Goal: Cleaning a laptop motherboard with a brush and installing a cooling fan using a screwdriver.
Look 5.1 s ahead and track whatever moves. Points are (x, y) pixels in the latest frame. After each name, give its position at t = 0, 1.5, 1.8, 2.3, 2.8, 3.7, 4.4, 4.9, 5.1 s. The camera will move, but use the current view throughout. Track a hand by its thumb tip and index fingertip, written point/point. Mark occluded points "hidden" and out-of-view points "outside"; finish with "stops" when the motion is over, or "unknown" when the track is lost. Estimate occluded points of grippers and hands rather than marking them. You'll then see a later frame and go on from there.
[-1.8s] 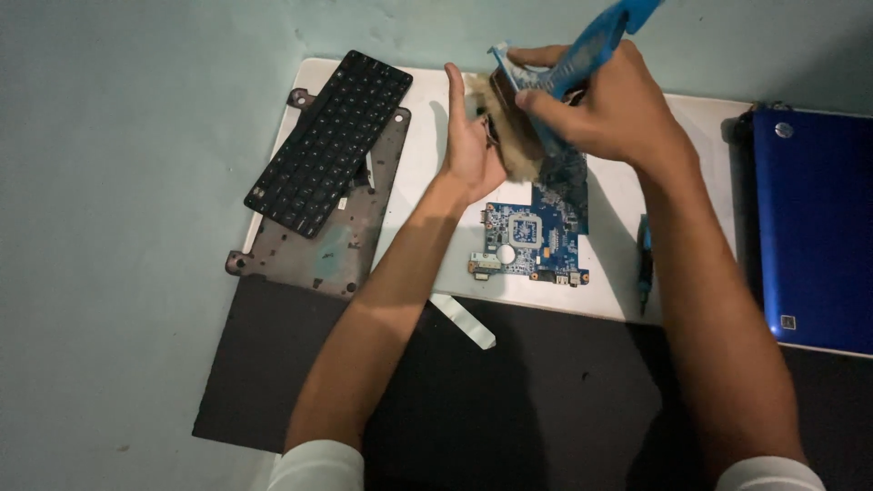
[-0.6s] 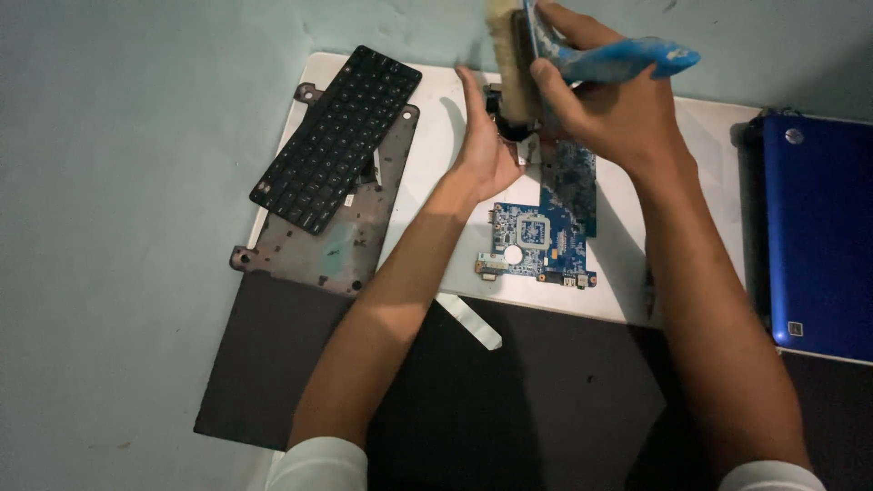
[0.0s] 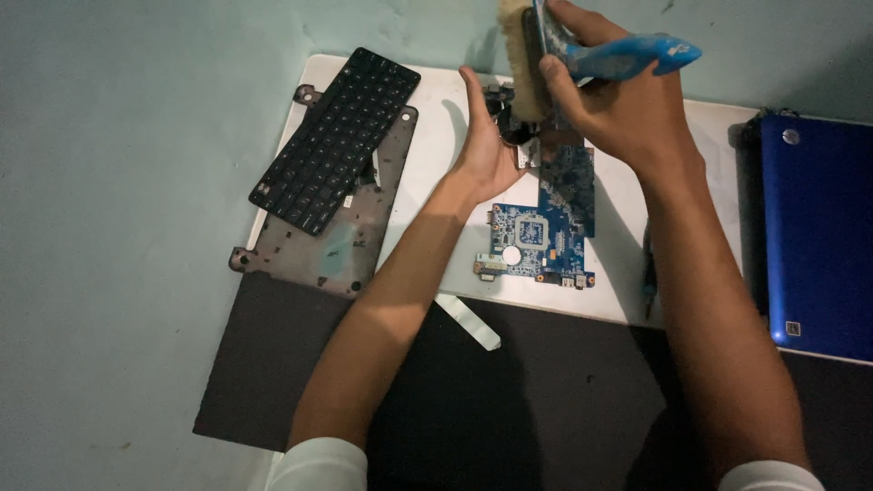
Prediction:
blue-handled paintbrush: (550, 60) (543, 72) (557, 93) (538, 104) (566, 76) (564, 98) (561, 102) (696, 131) (703, 133)
small black cooling fan: (514, 120) (499, 116) (503, 115) (501, 113) (498, 111) hidden hidden (545, 108) (539, 118)
left hand: (462, 69)/(560, 79) (466, 69)/(549, 69) (454, 70)/(542, 69) (439, 69)/(537, 61) (438, 67)/(520, 80) (443, 71)/(548, 67) (457, 68)/(543, 78) (534, 104)/(538, 96) (538, 101)/(538, 90)
right hand: (547, 71)/(558, 3) (541, 71)/(541, 11) (544, 93)/(538, 62) (519, 116)/(509, 62) (547, 88)/(542, 33) (529, 95)/(514, 56) (526, 105)/(519, 66) (682, 108)/(698, 79) (685, 120)/(709, 69)

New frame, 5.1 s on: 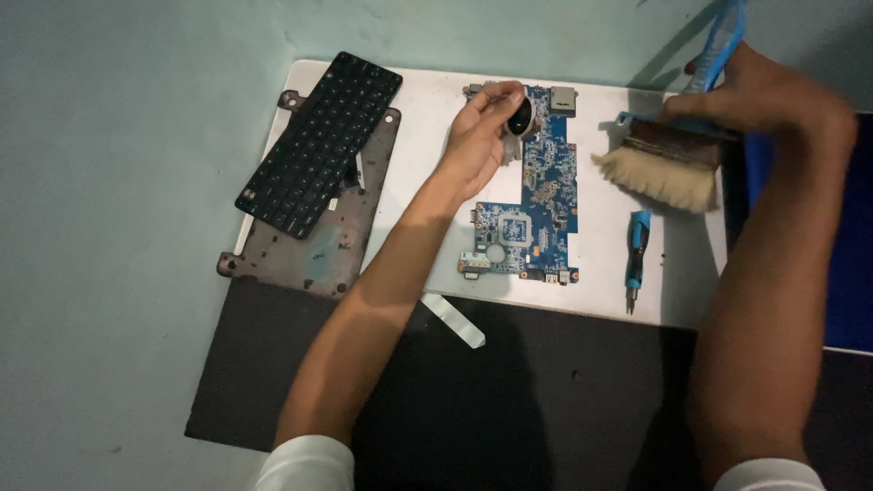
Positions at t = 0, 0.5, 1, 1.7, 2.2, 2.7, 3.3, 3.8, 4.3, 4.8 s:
blue-handled paintbrush: (682, 125) (678, 121) (658, 140) stops
small black cooling fan: (520, 116) (521, 100) (541, 83) (576, 95) (568, 102) (575, 103) (579, 104) (614, 60) (609, 63) (605, 66)
blue laptop motherboard: (546, 194) (546, 194) (546, 194) (533, 173) (537, 173) (525, 169) (498, 162) (493, 129) (479, 146) (459, 175)
left hand: (518, 99)/(519, 87) (513, 88)/(516, 63) (511, 83)/(509, 64) (501, 133)/(438, 64) (528, 170)/(498, 88) (489, 151)/(444, 77) (447, 104)/(442, 107) (419, 60)/(383, 48) (373, 46)/(385, 64) (429, 66)/(422, 71)
right hand: (666, 113)/(689, 61) (652, 62)/(694, 46) (551, 95)/(560, 91) (585, 96)/(597, 83) (577, 102)/(591, 90) (580, 105)/(595, 95) (585, 103)/(599, 91) (629, 65)/(660, 48) unknown

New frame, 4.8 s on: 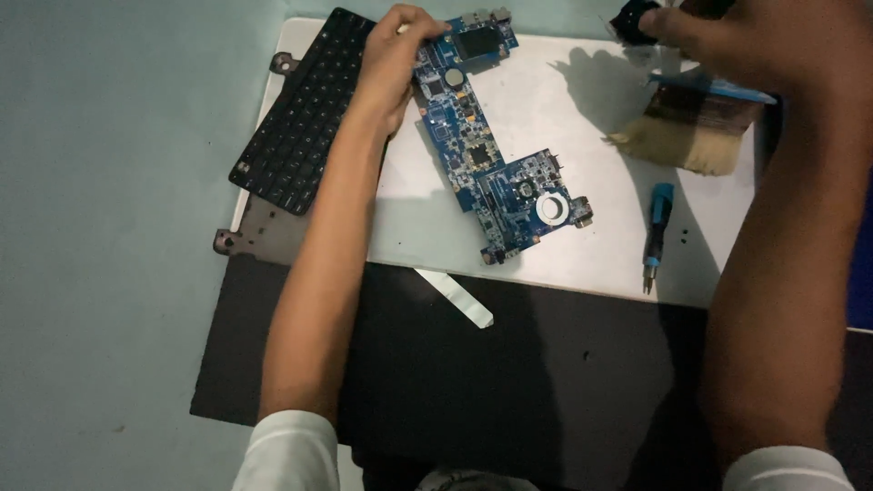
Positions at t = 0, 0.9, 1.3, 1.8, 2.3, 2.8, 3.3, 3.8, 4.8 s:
small black cooling fan: (634, 23) (557, 132) (560, 145) (528, 185) (502, 220) stops
blue laptop motherboard: (473, 147) (489, 162) (483, 155) (476, 158) (458, 175) stops
blue and black screwdriver: (656, 235) (656, 235) (656, 235) (656, 235) (656, 235) (656, 235) (656, 235) (640, 243) (507, 121)
left hand: (438, 25)/(430, 30) (527, 135)/(468, 56) (530, 124)/(521, 38) (533, 97)/(503, 34) (522, 103)/(516, 60) (506, 193)/(500, 146) (511, 197)/(496, 162) (510, 172)/(500, 161) (496, 190)/(500, 160)
right hand: (651, 35)/(668, 2) (614, 141)/(581, 125) (578, 173)/(574, 118) (537, 214)/(542, 168) (510, 252)/(520, 203) (506, 252)/(526, 203) (519, 239)/(527, 192) (626, 231)/(655, 219) (520, 125)/(512, 82)

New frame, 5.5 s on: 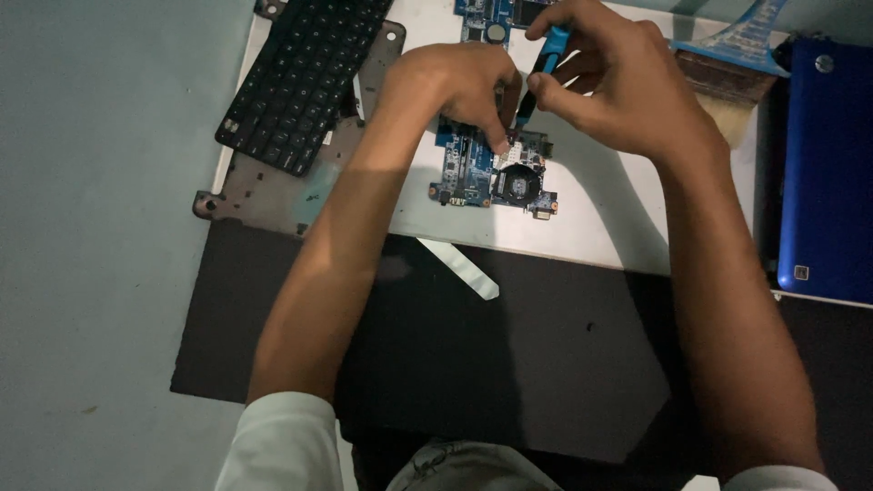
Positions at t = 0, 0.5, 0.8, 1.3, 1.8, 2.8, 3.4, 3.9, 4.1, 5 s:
blue and black screwdriver: (540, 78) (540, 81) (543, 81) hidden hidden hidden (563, 64) (543, 78) (544, 79) (534, 93)
right hand: (538, 82)/(533, 38) (533, 91)/(535, 51) (545, 89)/(536, 48) (514, 204)/(546, 160) (515, 209)/(545, 183) (512, 211)/(536, 174) (566, 34)/(561, 34) (553, 42)/(560, 51) (554, 42)/(560, 49) (534, 85)/(541, 62)

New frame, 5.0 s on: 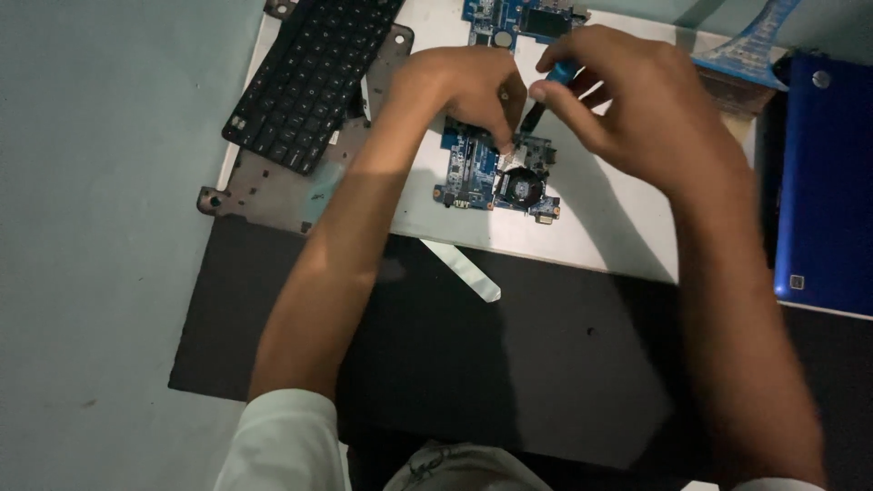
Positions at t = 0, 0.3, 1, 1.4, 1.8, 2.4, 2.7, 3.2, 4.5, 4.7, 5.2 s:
left hand: (510, 151)/(504, 136) (505, 150)/(514, 117) (513, 143)/(502, 129) (510, 143)/(509, 128) (505, 139)/(512, 121) (507, 131)/(505, 126) (509, 135)/(505, 126) (510, 145)/(508, 127) (511, 157)/(512, 143) (499, 148)/(509, 124) (499, 151)/(505, 132)
right hand: (540, 93)/(548, 70) (512, 62)/(555, 59) (523, 84)/(532, 74) (527, 93)/(540, 70) (526, 94)/(547, 83) (514, 103)/(536, 77) (517, 97)/(548, 74) (528, 89)/(539, 61) (534, 92)/(541, 78) (526, 123)/(528, 127) (521, 118)/(534, 119)

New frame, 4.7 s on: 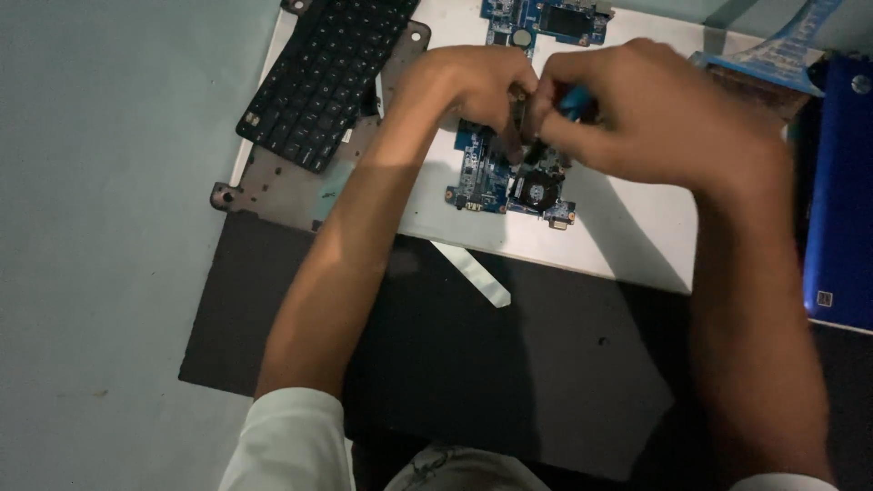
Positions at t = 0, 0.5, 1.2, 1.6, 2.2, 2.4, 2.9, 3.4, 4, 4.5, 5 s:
blue and black screwdriver: (562, 112) (558, 108) (547, 125) (542, 134) (546, 132) (548, 131) (547, 131) (546, 130) (548, 125) hidden hidden
left hand: (514, 148)/(524, 123) (513, 151)/(520, 131) (516, 137)/(510, 133) (506, 130)/(512, 127) (515, 135)/(521, 140) (538, 97)/(539, 100) (549, 86)/(574, 32) (505, 99)/(554, 75) (506, 134)/(531, 89) (518, 136)/(507, 119) (507, 139)/(533, 134)
right hand: (541, 124)/(544, 127) (537, 119)/(550, 120) (526, 146)/(537, 139) (518, 131)/(532, 111) (505, 107)/(576, 133) (538, 144)/(546, 98) (515, 110)/(561, 133) (526, 153)/(522, 112) (522, 137)/(550, 94) (517, 107)/(552, 82) (496, 129)/(526, 91)

